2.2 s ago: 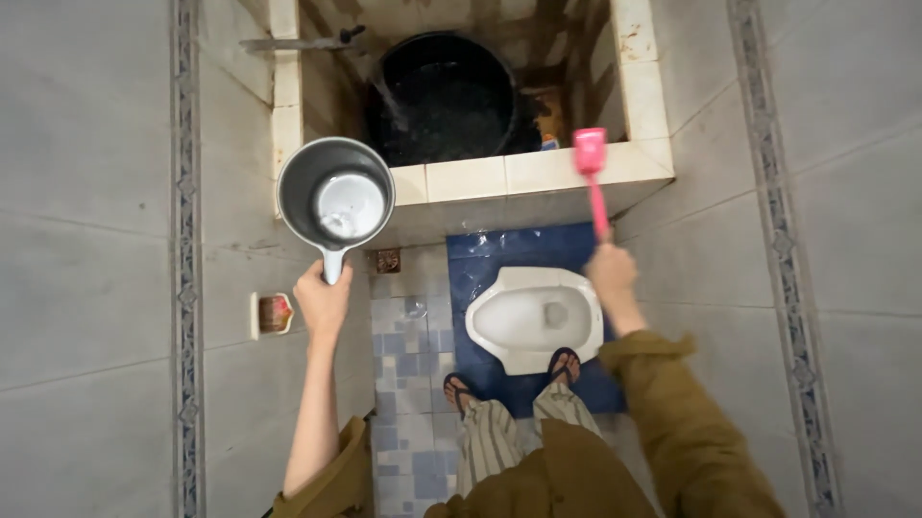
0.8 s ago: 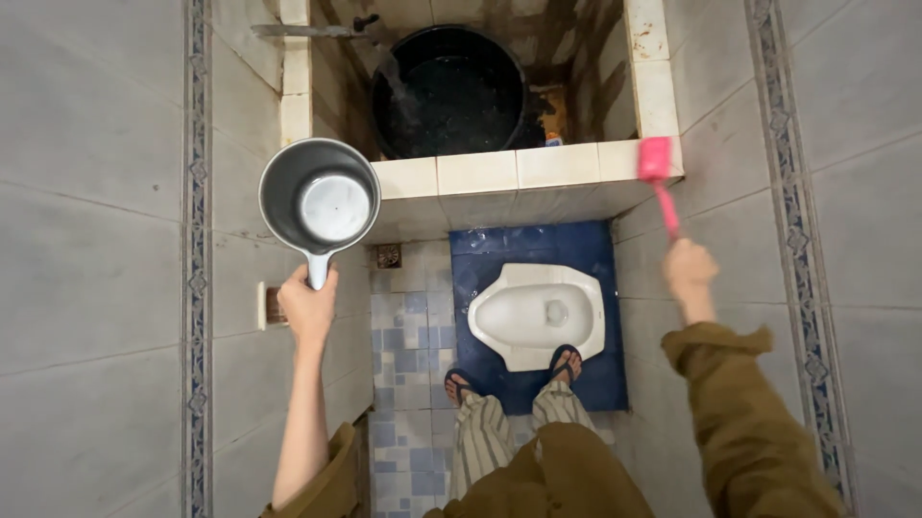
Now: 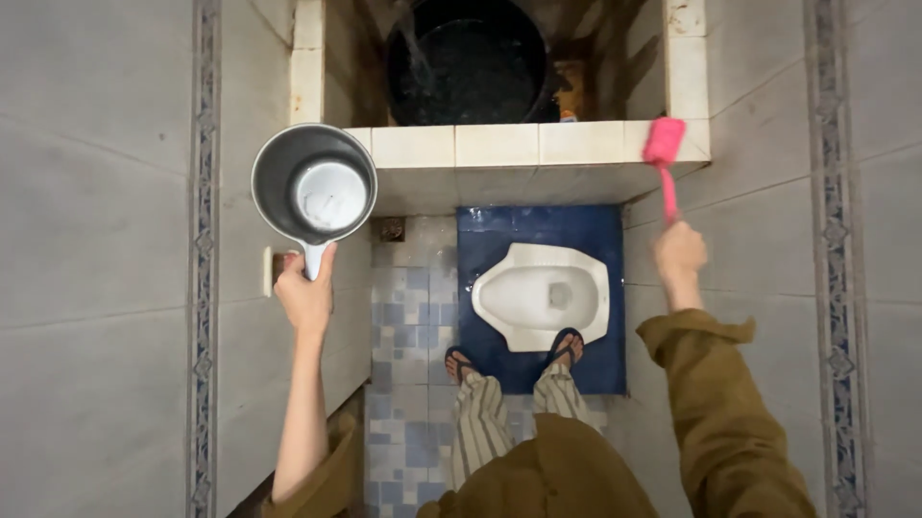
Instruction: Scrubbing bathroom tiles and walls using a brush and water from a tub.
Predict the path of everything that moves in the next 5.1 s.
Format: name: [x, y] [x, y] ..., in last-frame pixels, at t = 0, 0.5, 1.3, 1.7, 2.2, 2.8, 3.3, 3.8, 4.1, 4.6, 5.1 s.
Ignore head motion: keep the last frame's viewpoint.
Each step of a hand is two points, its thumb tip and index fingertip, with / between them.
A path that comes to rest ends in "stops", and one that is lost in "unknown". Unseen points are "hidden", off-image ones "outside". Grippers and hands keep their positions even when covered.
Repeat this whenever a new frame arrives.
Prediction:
gray water dipper: [314, 187] [270, 203] [229, 189] [223, 196] [300, 173] [360, 164] [375, 166] [364, 194] [372, 252] [413, 228] [423, 258]
pink long-handled scrub brush: [667, 180] [466, 179] [389, 174] [341, 183] [539, 172] [552, 172] [660, 171] [515, 212] [550, 253] [568, 263] [573, 300]
left hand: [333, 246]/[317, 257] [290, 263]/[284, 278] [247, 253]/[244, 266] [240, 261]/[234, 271] [310, 233]/[300, 254] [369, 224]/[354, 246] [383, 228]/[367, 247] [361, 245]/[348, 268] [365, 275]/[354, 278] [395, 218]/[388, 212] [423, 267]/[405, 261]
right hand: [655, 236]/[668, 228] [494, 225]/[500, 223] [413, 226]/[417, 209] [365, 216]/[370, 218] [563, 221]/[567, 228] [570, 233]/[575, 232] [659, 225]/[663, 230] [542, 265]/[542, 246] [574, 304]/[578, 292] [589, 300]/[587, 292] [600, 334]/[595, 335]

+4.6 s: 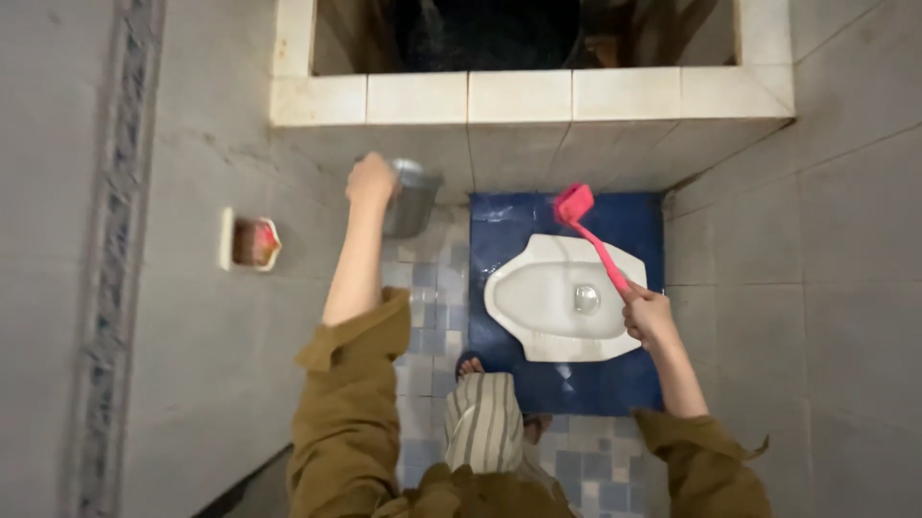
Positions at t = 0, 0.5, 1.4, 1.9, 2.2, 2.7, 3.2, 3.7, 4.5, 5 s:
gray water dipper: [409, 199] [421, 235] [367, 201] [322, 178] [320, 168] [329, 184] [352, 139] [375, 4] [435, 44] [464, 97]
pink long-handled scrub brush: [599, 248] [604, 296] [560, 255] [511, 285] [503, 258] [546, 265] [581, 235] [646, 143] [669, 179] [665, 194]
left hand: [387, 184]/[380, 177] [420, 246]/[399, 239] [380, 201]/[383, 201] [358, 191]/[360, 195] [347, 198]/[345, 201] [324, 208]/[310, 220] [343, 193]/[324, 193] [365, 63]/[356, 62] [429, 77]/[427, 72] [460, 112]/[460, 108]
right hand: [626, 293]/[622, 285] [638, 339]/[631, 340] [593, 298]/[598, 315] [547, 316]/[544, 320] [540, 307]/[519, 299] [590, 331]/[566, 321] [636, 335]/[616, 324] [681, 242]/[666, 243] [687, 256]/[706, 238] unknown

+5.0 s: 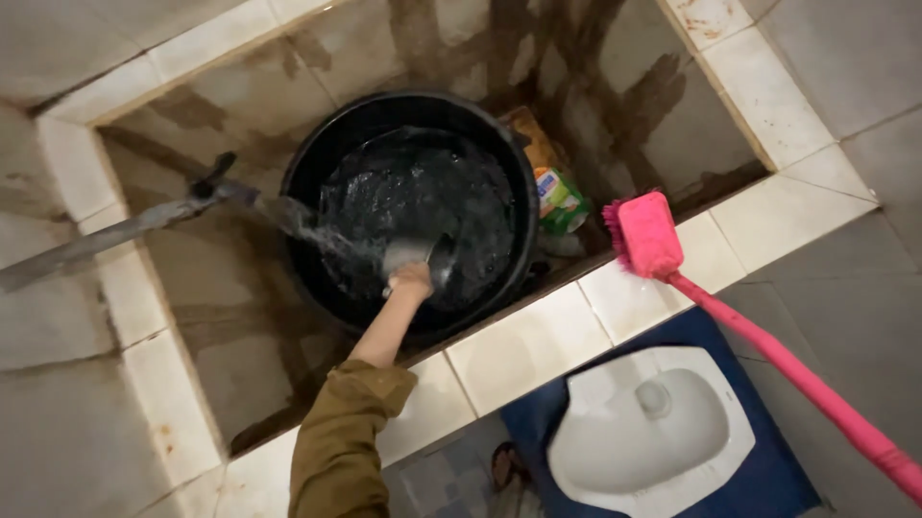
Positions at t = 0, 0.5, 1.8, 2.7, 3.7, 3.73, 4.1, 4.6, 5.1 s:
gray water dipper: [418, 259] [418, 223] outside outside outside outside outside outside outside
pink long-handled scrub brush: [766, 337] [760, 344] outside outside outside outside outside outside outside
left hand: [422, 280]/[418, 272] [407, 252]/[397, 274] outside outside outside outside outside outside outside

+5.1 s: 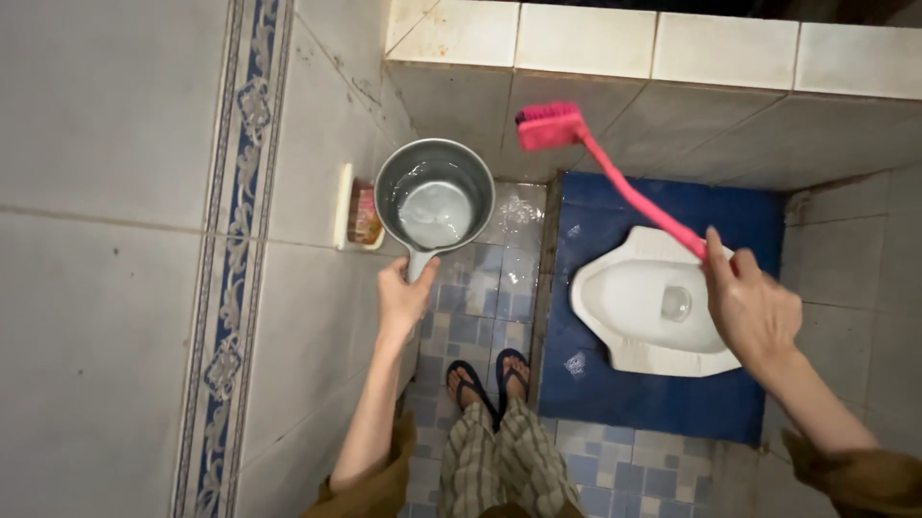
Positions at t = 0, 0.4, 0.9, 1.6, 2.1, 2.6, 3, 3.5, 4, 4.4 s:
gray water dipper: [434, 200] [442, 210] [440, 204] [437, 198] [439, 220] [450, 231] [452, 215] [427, 223] [445, 232] [426, 235]
pink long-handled scrub brush: [624, 187] [664, 178] [656, 169] [588, 172] [650, 179] [580, 164] [613, 159] [634, 157] [555, 147] [500, 143]
left hand: [436, 259]/[430, 276] [439, 270]/[432, 289] [436, 267]/[430, 284] [435, 261]/[428, 280] [435, 284]/[427, 302] [442, 292]/[432, 309] [463, 275]/[455, 289] [447, 290]/[442, 296] [447, 313]/[441, 322] [430, 317]/[423, 328]
right hand: [710, 271]/[704, 238] [729, 263]/[729, 235] [718, 261]/[720, 231] [651, 249]/[651, 223] [701, 269]/[708, 244] [640, 243]/[649, 215] [686, 227]/[685, 200] [702, 222]/[705, 196] [626, 208]/[628, 184] [573, 199]/[574, 172]

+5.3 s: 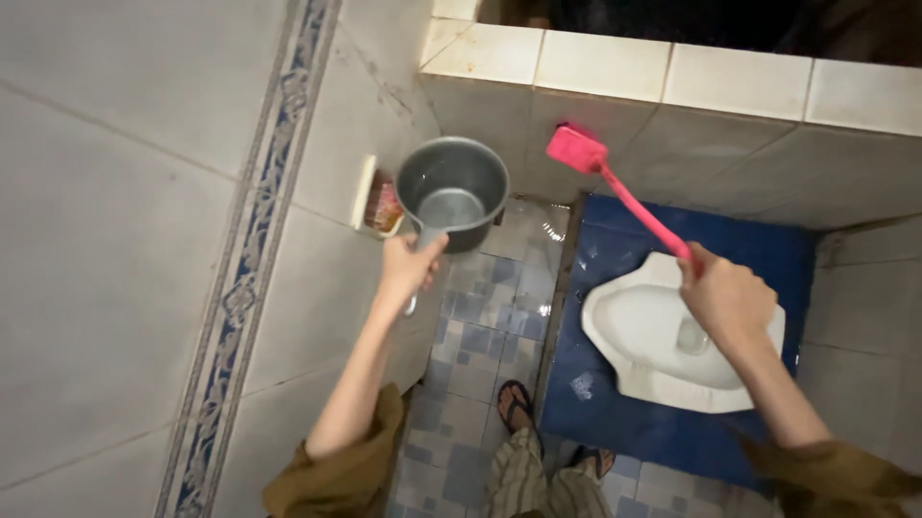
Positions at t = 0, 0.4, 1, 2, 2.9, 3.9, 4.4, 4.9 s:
gray water dipper: [451, 197] [449, 152] [445, 202] [430, 240] [431, 258] [422, 245] [429, 241] [453, 240]
pink long-handled scrub brush: [631, 201] [662, 216] [537, 167] [518, 179] [485, 197] [484, 204] [596, 242] [612, 236]
left hand: [444, 238]/[439, 251] [449, 157]/[441, 169] [439, 252]/[431, 266] [422, 304]/[416, 317] [416, 324]/[409, 337] [401, 309]/[396, 320] [407, 307]/[399, 325] [432, 305]/[422, 325]
right hand: [681, 260]/[689, 246] [717, 282]/[724, 267] [597, 227]/[594, 203] [567, 226]/[565, 204] [526, 255]/[523, 256] [517, 256]/[513, 245] [601, 299]/[596, 298] [607, 291]/[594, 297]

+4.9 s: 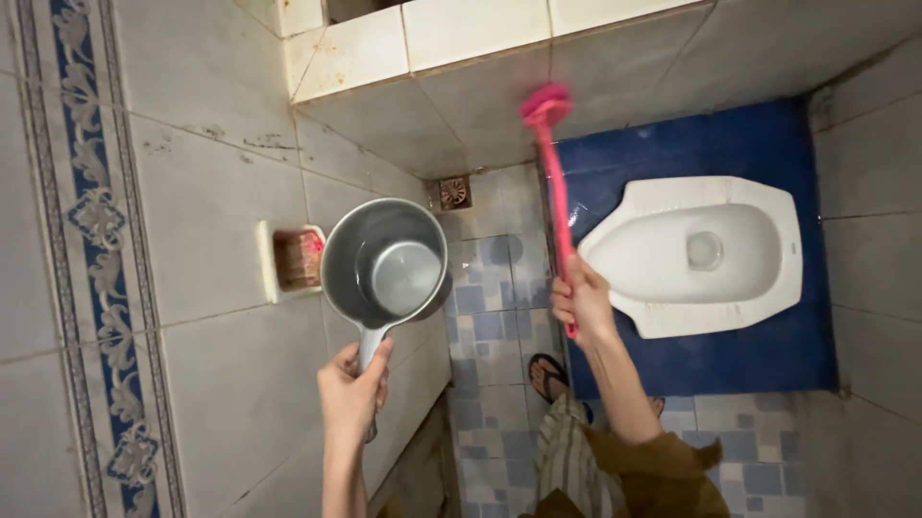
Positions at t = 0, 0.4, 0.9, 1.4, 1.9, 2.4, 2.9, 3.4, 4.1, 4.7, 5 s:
gray water dipper: [385, 266] [380, 274] [367, 278] [381, 272] [388, 274] [397, 269] [364, 224] [359, 235] [325, 238] [317, 257] [312, 242]
pink long-handled scrub brush: [558, 194] [551, 184] [536, 163] [572, 161] [488, 175] [516, 149] [564, 134] [620, 132] [606, 133] [591, 134] [457, 148]
left hand: [386, 342]/[384, 365] [386, 350]/[383, 374] [375, 351]/[375, 371] [390, 342]/[390, 359] [401, 341]/[403, 357] [407, 331]/[407, 353] [376, 301]/[370, 316] [372, 310]/[366, 327] [346, 321]/[344, 332] [338, 342]/[337, 354] [329, 333]/[327, 344]
right hand: [572, 254]/[561, 264] [586, 235]/[579, 247] [595, 199]/[553, 195] [629, 201]/[594, 200] [567, 247]/[557, 216] [607, 214]/[591, 177] [641, 205]/[642, 173] [681, 204]/[685, 175] [674, 205]/[676, 176] [654, 204]/[658, 181] [532, 202]/[535, 184]

